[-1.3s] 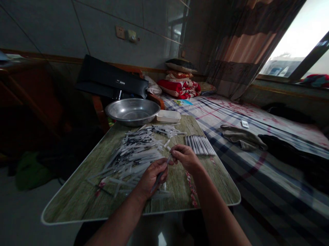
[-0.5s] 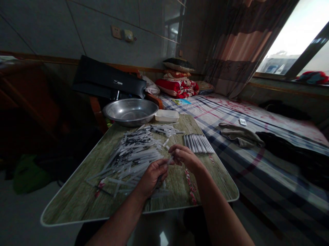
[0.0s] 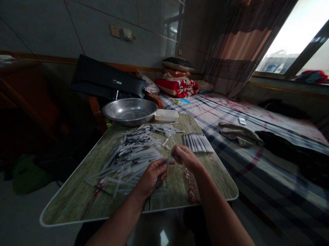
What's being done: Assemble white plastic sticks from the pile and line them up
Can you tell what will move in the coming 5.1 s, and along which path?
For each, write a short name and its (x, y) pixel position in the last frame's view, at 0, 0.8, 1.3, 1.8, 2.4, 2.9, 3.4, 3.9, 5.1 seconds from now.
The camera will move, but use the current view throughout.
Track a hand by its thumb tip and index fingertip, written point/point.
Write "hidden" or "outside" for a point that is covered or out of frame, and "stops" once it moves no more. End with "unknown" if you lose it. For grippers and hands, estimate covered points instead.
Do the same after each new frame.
white plastic pen barrel: (162, 172) (163, 171) (165, 168) (165, 168) (158, 162) (160, 155) (160, 153) (160, 156) (160, 158)
left hand: (168, 165)/(173, 163) (168, 164)/(174, 164) (173, 167)/(175, 164) (174, 171)/(174, 164) (160, 157)/(161, 155) (157, 156)/(155, 154) (154, 154)/(155, 152) (159, 156)/(159, 155) (159, 156)/(157, 157)
right hand: (175, 149)/(173, 157) (171, 153)/(173, 156) (174, 146)/(176, 159) (171, 154)/(178, 161) (170, 155)/(165, 148) (174, 155)/(170, 148) (178, 146)/(179, 146) (177, 153)/(177, 152) (172, 156)/(171, 155)

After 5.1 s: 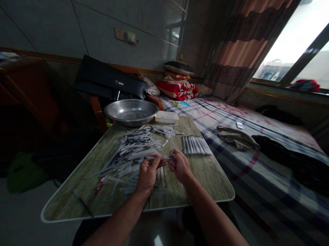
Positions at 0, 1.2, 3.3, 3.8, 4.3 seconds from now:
white plastic pen barrel: (160, 158) (190, 144) hidden hidden hidden
left hand: (160, 156)/(158, 157) (162, 158)/(159, 154) (76, 199)/(97, 191) unknown
right hand: (172, 156)/(171, 156) (192, 150)/(192, 147) (178, 155)/(176, 154) stops

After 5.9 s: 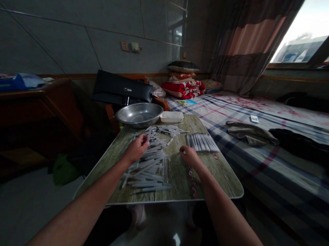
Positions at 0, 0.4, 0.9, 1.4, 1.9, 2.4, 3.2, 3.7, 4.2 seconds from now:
white plastic pen barrel: (146, 138) (146, 138) (137, 145) (131, 145) (135, 147) (138, 147) (140, 149) (148, 154) (147, 149)
thin pen refill: hidden hidden hidden hidden (160, 145) (167, 138) (168, 143) (161, 149) hidden
left hand: (149, 143)/(149, 141) (146, 144)/(145, 141) (140, 145)/(141, 143) (135, 145)/(134, 142) (139, 146)/(139, 144) (142, 147)/(141, 146) (145, 149)/(144, 147) (151, 155)/(154, 153) (146, 150)/(147, 147)
right hand: (182, 153)/(179, 153) (180, 154)/(177, 153) (161, 157)/(156, 156) (154, 159)/(152, 157) (166, 150)/(164, 150) (180, 140)/(182, 139) (181, 142)/(183, 141) (169, 147)/(170, 146) (172, 144)/(169, 144)

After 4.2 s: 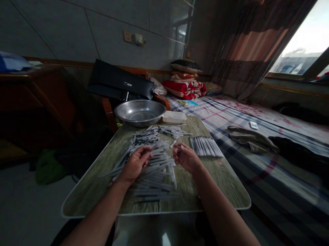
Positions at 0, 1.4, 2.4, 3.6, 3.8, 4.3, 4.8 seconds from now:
white plastic pen barrel: (151, 152) (144, 139) (151, 152) (158, 158) stops
left hand: (151, 153)/(151, 150) (144, 149)/(145, 144) (153, 155)/(155, 151) (158, 161)/(161, 157) (157, 160)/(160, 156) stops
right hand: (180, 148)/(176, 147) (169, 136)/(166, 134) (177, 148)/(177, 143) (175, 152)/(175, 149) (175, 152)/(177, 155) (175, 154)/(175, 153) (176, 154)/(177, 157)

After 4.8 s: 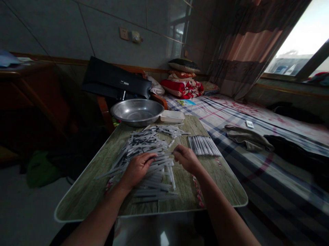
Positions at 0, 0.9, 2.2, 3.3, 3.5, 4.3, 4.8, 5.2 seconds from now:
white plastic pen barrel: (158, 157) (158, 157) (143, 147) (153, 156) stops
left hand: (154, 159)/(158, 156) (155, 160)/(158, 157) (147, 151)/(146, 149) (155, 155)/(155, 155) (154, 154)/(153, 153) stops
right hand: (174, 153)/(176, 157) (175, 154)/(175, 156) (174, 163)/(173, 161) (179, 161)/(176, 158) (171, 162)/(170, 160) (166, 158)/(165, 159) (164, 156)/(165, 158) (163, 158)/(164, 158)

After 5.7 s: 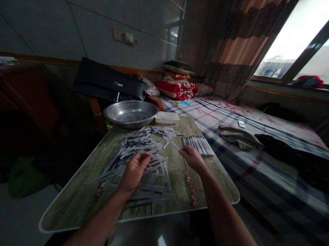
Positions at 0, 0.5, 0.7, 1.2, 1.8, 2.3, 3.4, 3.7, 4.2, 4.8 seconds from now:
white plastic pen barrel: (174, 145) (203, 142) (203, 143) (204, 144) hidden hidden hidden hidden hidden hidden
white plastic pen barrel: hidden hidden hidden hidden hidden hidden (145, 158) (138, 155) stops
thin pen refill: hidden hidden hidden hidden hidden hidden hidden hidden (162, 166) (170, 151)
left hand: (151, 158)/(150, 156) (150, 160)/(149, 159) (150, 160)/(149, 160) (147, 159)/(148, 160) (142, 156)/(142, 155) (143, 156)/(142, 155) (146, 162)/(148, 156) (141, 155)/(142, 155) (134, 151)/(137, 152) (139, 153)/(139, 153)
right hand: (179, 152)/(181, 156) (206, 148)/(205, 149) (206, 150)/(206, 150) (204, 151)/(205, 150) (183, 151)/(182, 152) (170, 161)/(166, 155) (163, 164)/(161, 162) (166, 167)/(163, 161) (170, 168)/(168, 168) (183, 152)/(184, 153)

